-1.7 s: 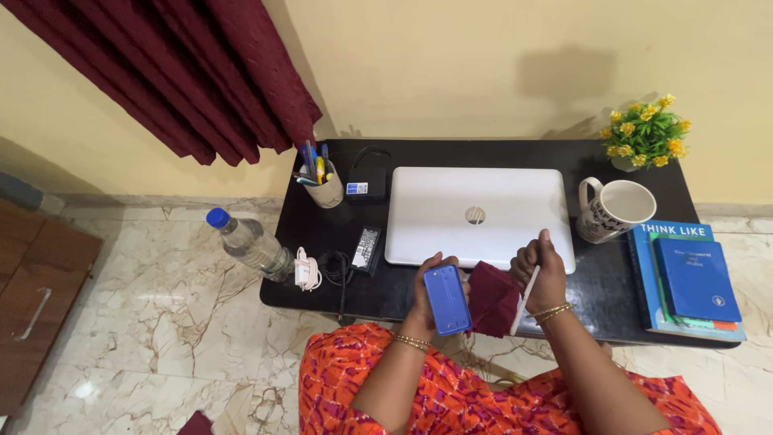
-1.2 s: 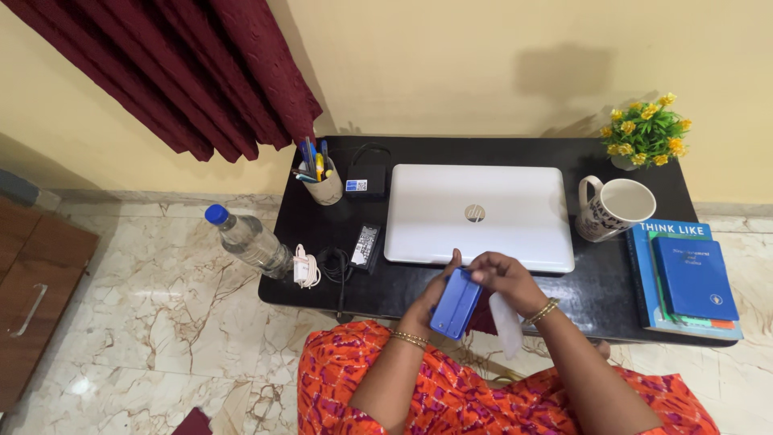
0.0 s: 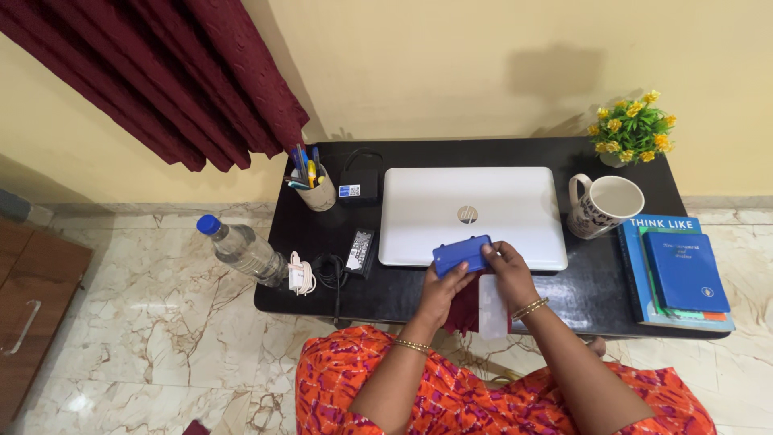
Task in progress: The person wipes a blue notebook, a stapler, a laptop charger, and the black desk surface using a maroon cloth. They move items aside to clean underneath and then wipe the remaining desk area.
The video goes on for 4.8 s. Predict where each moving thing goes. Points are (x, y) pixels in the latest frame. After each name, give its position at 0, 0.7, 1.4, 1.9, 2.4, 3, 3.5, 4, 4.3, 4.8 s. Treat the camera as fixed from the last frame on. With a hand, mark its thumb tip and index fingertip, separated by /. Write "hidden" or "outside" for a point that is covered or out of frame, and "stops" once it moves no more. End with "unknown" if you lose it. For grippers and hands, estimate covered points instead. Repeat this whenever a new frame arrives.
blue hole punch: (463, 255) (457, 258) (457, 259) (457, 259) (467, 267) (472, 268) (465, 262) stops
translucent plastic punch cover: (492, 307) (492, 306) (493, 308) (492, 308) (498, 285) (473, 266) (465, 261) (466, 268) stops
left hand: (465, 264)/(461, 254) (457, 262)/(455, 256) (459, 263)/(459, 259) (460, 263)/(457, 260) (469, 267)/(469, 260) (477, 277)/(471, 259) (468, 266)/(464, 255) (467, 272)/(459, 254) (444, 260)/(459, 254) (430, 260)/(453, 256)
right hand: (486, 247)/(483, 254) (484, 254)/(482, 257) (482, 253)/(481, 261) (482, 253)/(484, 262) (523, 230)/(513, 241) (502, 242)/(511, 248) (480, 251)/(488, 235) (484, 253)/(472, 249) (481, 257)/(478, 256) (473, 266)/(477, 262)

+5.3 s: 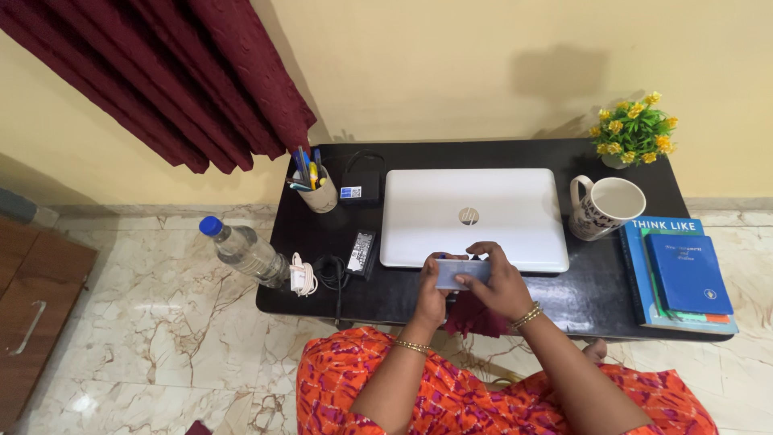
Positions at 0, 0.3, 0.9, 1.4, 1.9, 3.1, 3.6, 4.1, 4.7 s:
blue hole punch: (461, 272) (457, 277) (442, 289) (441, 283) (463, 265) (473, 251) (468, 258) (470, 268) (444, 265)
translucent plastic punch cover: (461, 274) (457, 287) (442, 297) (438, 289) (465, 274) (480, 260) (474, 268) (455, 283) (430, 277)
left hand: (428, 260)/(451, 258) (410, 279)/(446, 268) (389, 259)/(432, 276) (403, 256)/(436, 268) (455, 269)/(452, 255) (465, 270)/(457, 263) (467, 274)/(460, 263) (473, 289)/(460, 274) (453, 275)/(454, 248)
right hand: (461, 280)/(476, 250) (454, 295)/(463, 264) (450, 302)/(454, 274) (440, 301)/(452, 269) (459, 279)/(466, 265) (481, 260)/(480, 252) (466, 277)/(471, 263) (475, 276)/(473, 251) (459, 284)/(458, 269)

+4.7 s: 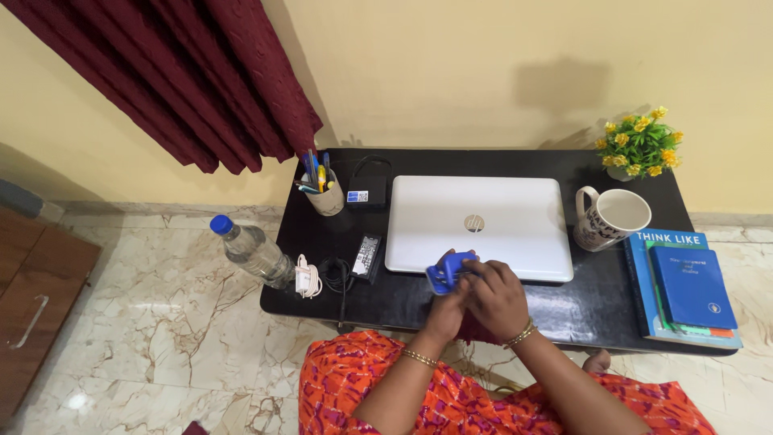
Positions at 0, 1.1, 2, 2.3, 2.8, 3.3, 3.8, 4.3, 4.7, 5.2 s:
blue hole punch: (451, 272) (431, 271) (445, 283) (447, 279) (456, 275) (461, 284) (461, 281) (471, 293) (476, 298) (471, 292)
maroon wiping cloth: (477, 326) (480, 319) (499, 241) (508, 243) (484, 255) (482, 265) (490, 277) (482, 279) (478, 281) (488, 282)
left hand: (460, 281)/(459, 255) (400, 266)/(435, 244) (424, 274)/(454, 260) (442, 269)/(455, 254) (477, 278)/(469, 271) (479, 286)/(469, 271) (479, 284)/(472, 275) (488, 298)/(479, 284) stops
right hand: (465, 290)/(465, 275) (477, 315)/(471, 295) (529, 239)/(534, 240) (533, 239)/(537, 241) (508, 248)/(510, 246) (496, 255)/(506, 242) (483, 273)/(486, 258) (479, 285)/(479, 267) (477, 290)/(478, 273) (482, 280)/(482, 266)

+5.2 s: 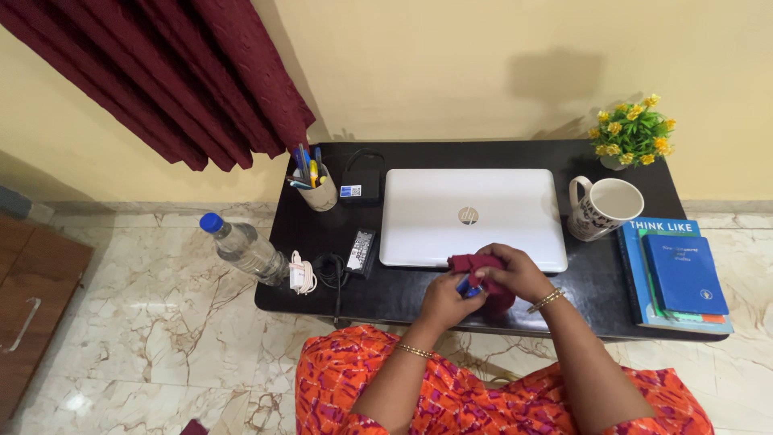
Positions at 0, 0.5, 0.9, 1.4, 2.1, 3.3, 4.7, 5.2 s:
blue hole punch: (467, 285) (447, 277) (449, 277) (453, 282) (440, 268) (611, 278) (610, 285) (610, 285)
maroon wiping cloth: (483, 275) (504, 246) (481, 280) (485, 298) (469, 310) (544, 265) (501, 262) (434, 309)
left hand: (486, 294)/(474, 281) (443, 256)/(456, 254) (434, 255)/(454, 255) (444, 261)/(461, 261) (413, 251)/(433, 249) (624, 294)/(592, 257) (483, 306)/(476, 273) (433, 290)/(433, 277)
right hand: (478, 273)/(478, 259) (520, 229)/(519, 230) (484, 262)/(489, 246) (472, 286)/(468, 273) (451, 286)/(457, 282) (555, 232)/(554, 240) (526, 223)/(510, 221) (447, 307)/(452, 259)

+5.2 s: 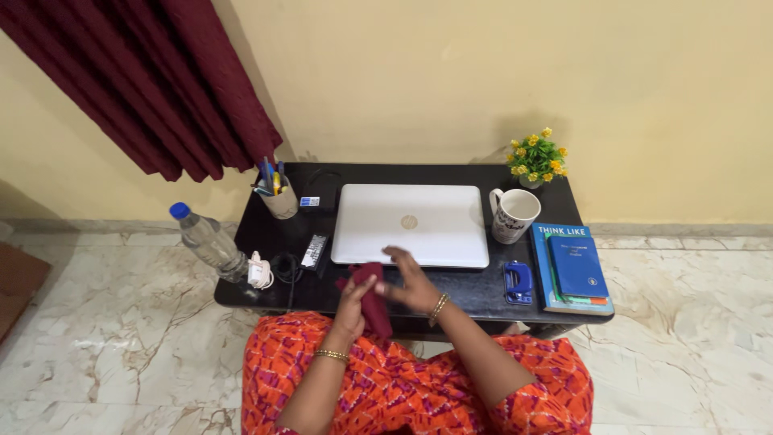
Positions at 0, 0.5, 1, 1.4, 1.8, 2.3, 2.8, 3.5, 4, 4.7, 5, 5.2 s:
maroon wiping cloth: (371, 296) (417, 274) (416, 283) (406, 291) (399, 290) (396, 288) (404, 295) (424, 277) (424, 272) (425, 256) (359, 263) (374, 258)
black external hard drive with cable: (318, 198) (318, 198) (318, 198) (318, 198) (318, 198) (325, 182) (314, 180) (321, 239) (330, 255) (346, 241) (350, 236) (357, 244)
left hand: (370, 279)/(371, 270) (323, 257)/(317, 254) (317, 251)/(310, 240) (324, 230)/(328, 208) (330, 205)/(337, 182) (325, 197)/(330, 166) (334, 205)/(301, 166) (302, 258)/(325, 214) (304, 269)/(342, 225) (325, 254)/(353, 213) (319, 246)/(361, 223) (353, 250)/(390, 243)
right hand: (379, 289)/(385, 252) (415, 262)/(419, 254) (410, 269)/(419, 263) (404, 281)/(412, 275) (402, 287)/(406, 278) (400, 285)/(404, 278) (402, 288)/(403, 279) (436, 256)/(431, 249) (444, 260)/(438, 250) (434, 251)/(440, 241) (362, 300)/(365, 277) (365, 282)/(372, 242)

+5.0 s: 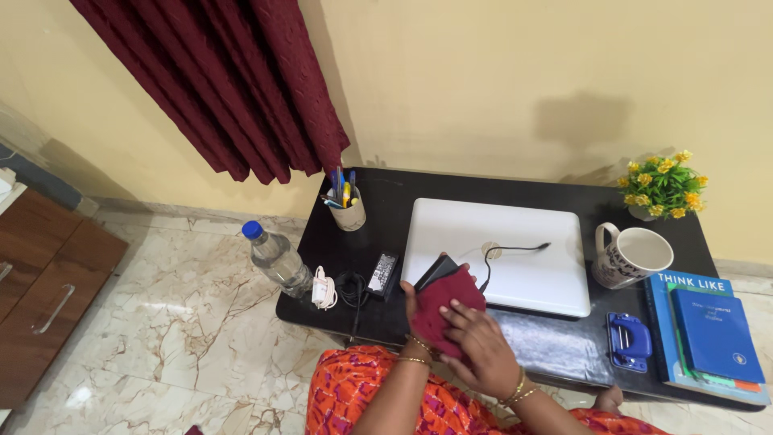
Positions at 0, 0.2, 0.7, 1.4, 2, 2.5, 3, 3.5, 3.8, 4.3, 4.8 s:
maroon wiping cloth: (446, 309) (467, 308) (480, 316) (516, 296) (494, 299) (493, 303) (485, 322) (490, 321) (491, 342) (500, 330) (505, 331)
black external hard drive with cable: (436, 274) (443, 284) (461, 307) (420, 288) (430, 292) (430, 294) (453, 294) (468, 299) (469, 301) (494, 283) (491, 294)
left hand: (398, 281)/(446, 257) (434, 287)/(475, 279) (432, 285)/(476, 280) (373, 291)/(404, 245) (383, 296)/(420, 247) (381, 286)/(421, 248) (441, 293)/(444, 254) (499, 331)/(464, 262) (498, 335)/(486, 274) (495, 312)/(454, 254) (495, 312)/(477, 279)
right hand: (447, 354)/(454, 329) (453, 334)/(466, 288) (481, 303)/(490, 272) (526, 286)/(532, 272) (512, 291)/(511, 279) (506, 292)/(509, 280) (487, 303)/(484, 292) (494, 306)/(484, 294) (482, 315)/(476, 296) (520, 298)/(505, 282) (512, 300)/(503, 285)

